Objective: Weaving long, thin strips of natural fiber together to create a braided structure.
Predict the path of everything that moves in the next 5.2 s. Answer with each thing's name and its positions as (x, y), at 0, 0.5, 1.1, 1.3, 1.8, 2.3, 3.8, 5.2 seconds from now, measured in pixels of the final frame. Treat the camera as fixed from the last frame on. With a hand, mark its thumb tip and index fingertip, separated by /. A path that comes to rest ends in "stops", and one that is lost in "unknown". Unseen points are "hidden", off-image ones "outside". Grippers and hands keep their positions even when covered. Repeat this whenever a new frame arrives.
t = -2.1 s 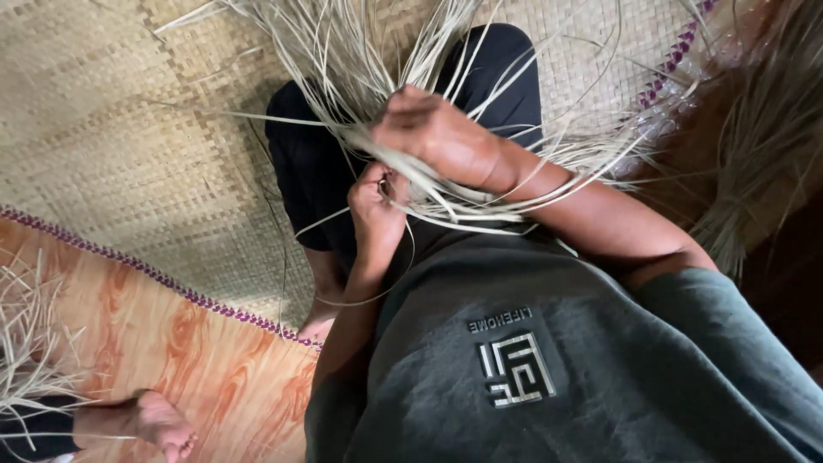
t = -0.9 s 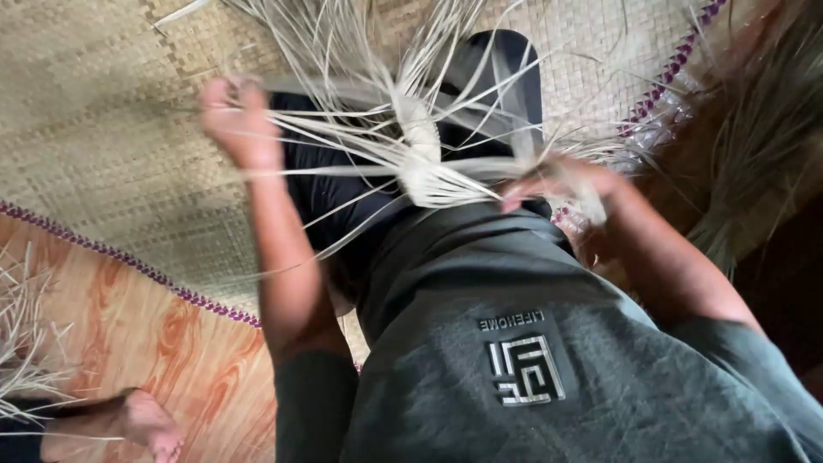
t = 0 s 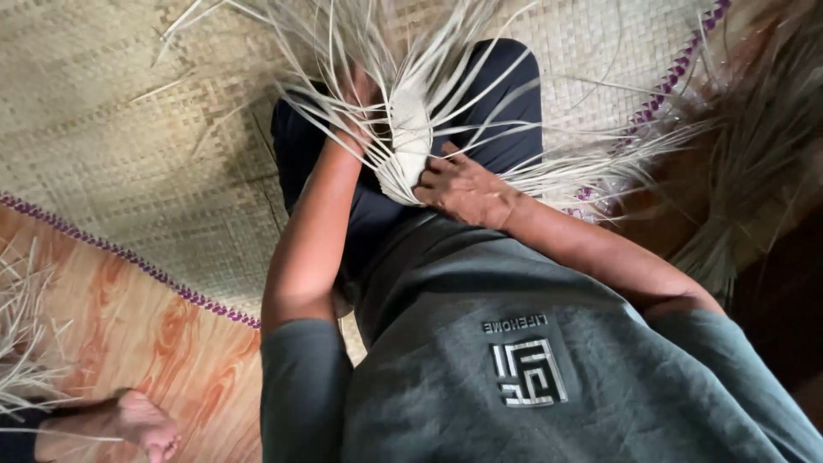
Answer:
partly woven fiber piece with long loose strips: (409, 139) (415, 120) (414, 126) (420, 124) (421, 127) (415, 125) (413, 147) (416, 125)
left hand: (385, 86)/(379, 46) (373, 154)/(378, 119) (403, 153)/(408, 146) (410, 157)/(413, 149) (422, 154)/(416, 147) (362, 156)/(386, 153) (393, 167)/(397, 168) (395, 161)/(396, 162)
right hand: (423, 197)/(431, 196) (431, 182)/(435, 179) (432, 144)/(436, 138) (429, 148)/(433, 147) (348, 235)/(350, 229) (341, 270)/(354, 254) (401, 152)/(398, 151) (412, 171)/(410, 170)

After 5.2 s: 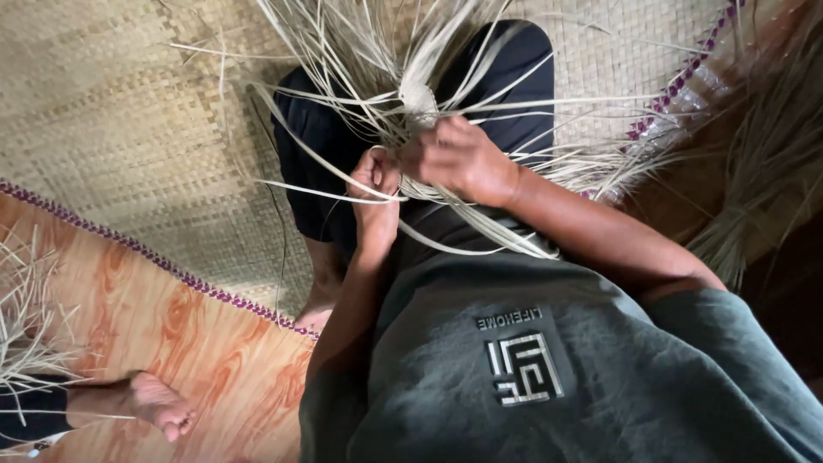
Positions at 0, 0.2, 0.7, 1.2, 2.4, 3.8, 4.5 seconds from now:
partly woven fiber piece with long loose strips: (417, 123) (415, 139) (414, 135) (417, 147) (415, 128) (436, 155) (422, 138)
left hand: (395, 159)/(397, 160) (409, 162)/(407, 165) (398, 165)/(395, 159) (404, 168)/(401, 156) (395, 157)/(394, 157) (291, 98)/(284, 87) (385, 195)/(380, 132)
right hand: (412, 173)/(410, 171) (369, 131)/(362, 129) (402, 160)/(400, 162) (381, 141)/(368, 131) (413, 183)/(424, 180) (502, 240)/(488, 230) (610, 93)/(610, 54)

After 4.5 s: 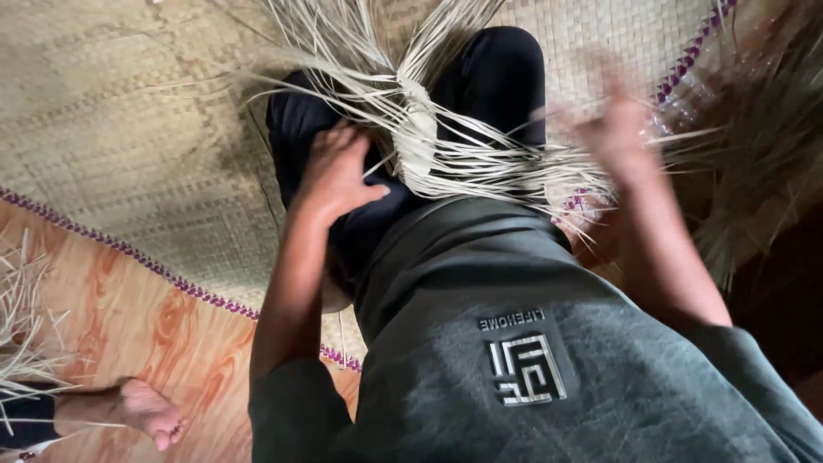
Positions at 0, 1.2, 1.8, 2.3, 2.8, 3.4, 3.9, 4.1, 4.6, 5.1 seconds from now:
partly woven fiber piece with long loose strips: (417, 136) (415, 118) (399, 116) (393, 114) (408, 117) (386, 121) (380, 123) (378, 124) (377, 132) (380, 140)
left hand: (379, 191)/(376, 130) (392, 151)/(397, 130) (398, 137)/(381, 121) (393, 141)/(383, 115) (400, 140)/(376, 106) (369, 140)/(356, 139) (359, 142)/(363, 146) (358, 144)/(361, 146) (365, 152)/(367, 158) (362, 148)/(362, 140)
right hand: (598, 96)/(598, 61) (453, 167)/(437, 165) (411, 150)/(399, 133) (396, 127)/(386, 117) (284, 270)/(310, 251) (407, 118)/(399, 114) (390, 121)/(384, 118) (395, 130)/(379, 112) (370, 144)/(359, 140) (360, 131)/(352, 131)

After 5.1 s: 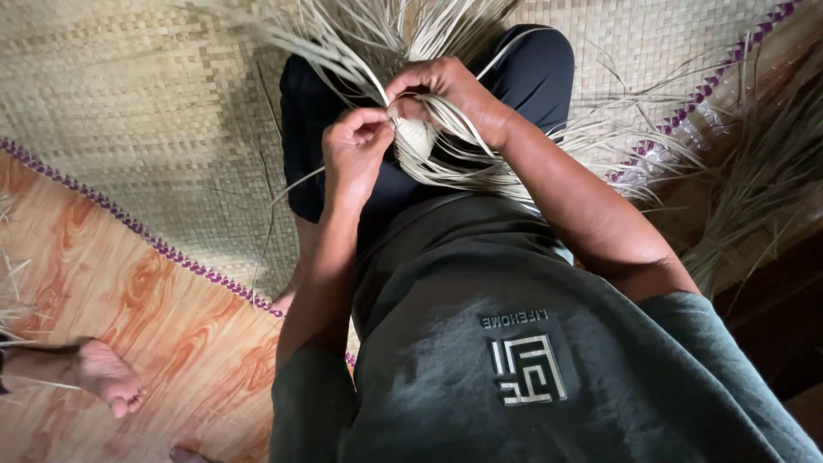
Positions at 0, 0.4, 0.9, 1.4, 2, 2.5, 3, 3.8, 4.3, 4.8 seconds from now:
partly woven fiber piece with long loose strips: (413, 123) (418, 126) (420, 127) (417, 125) (418, 125) (421, 109) (419, 122) (422, 116) (428, 127) (425, 126)
left hand: (389, 128)/(391, 120) (400, 135)/(400, 128) (400, 129)/(403, 130) (397, 129)/(397, 129) (398, 135)/(399, 126) (397, 130)/(399, 125) (398, 131)/(392, 123) (397, 133)/(406, 126) (412, 144)/(410, 124) (407, 132)/(406, 127)
right hand: (395, 111)/(387, 110) (401, 122)/(389, 118) (408, 130)/(392, 126) (399, 118)/(401, 120) (403, 116)/(391, 108) (410, 133)/(402, 130) (403, 123)/(391, 111) (419, 126)/(407, 134) (370, 81)/(355, 65) (400, 116)/(401, 111)

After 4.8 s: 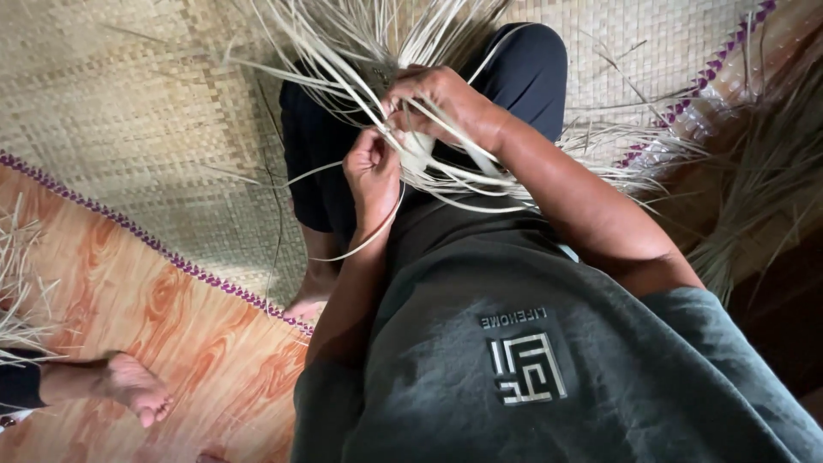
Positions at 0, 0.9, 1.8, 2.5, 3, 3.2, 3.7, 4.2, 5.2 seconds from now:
partly woven fiber piece with long loose strips: (414, 134) (413, 136) (412, 120) (408, 118) (413, 121) (414, 134) (421, 126) (444, 118) (432, 120)
left hand: (398, 140)/(397, 135) (400, 143)/(401, 139) (387, 142)/(393, 139) (390, 147)/(385, 136) (403, 160)/(403, 160) (390, 157)/(395, 130) (376, 109)/(374, 112) (166, 57)/(177, 66) (360, 5)/outside
right hand: (386, 127)/(387, 121) (369, 94)/(350, 85) (406, 163)/(399, 160) (399, 141)/(404, 142) (377, 129)/(388, 126) (414, 115)/(380, 83) (426, 223)/(428, 219) (686, 176)/(702, 175) (444, 172)/(438, 168)

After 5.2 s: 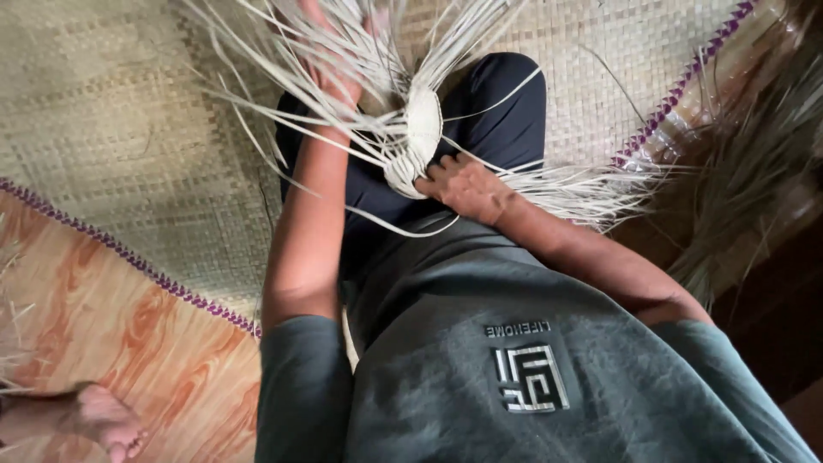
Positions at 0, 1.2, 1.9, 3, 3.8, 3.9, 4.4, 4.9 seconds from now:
partly woven fiber piece with long loose strips: (419, 139) (407, 128) (400, 125) (393, 127) (382, 131) (379, 132) (387, 150) (387, 139)
left hand: (355, 33)/outside (399, 149)/(395, 147) (395, 149)/(382, 134) (367, 174)/(349, 151) (358, 158)/(361, 158) (359, 162)/(364, 161) (358, 168)/(362, 157) (367, 159)/(369, 149)
right hand: (429, 187)/(424, 184) (463, 150)/(450, 139) (403, 140)/(396, 136) (399, 122)/(389, 104) (387, 169)/(372, 130) (376, 171)/(361, 150) (363, 148)/(356, 143) (379, 152)/(362, 154)

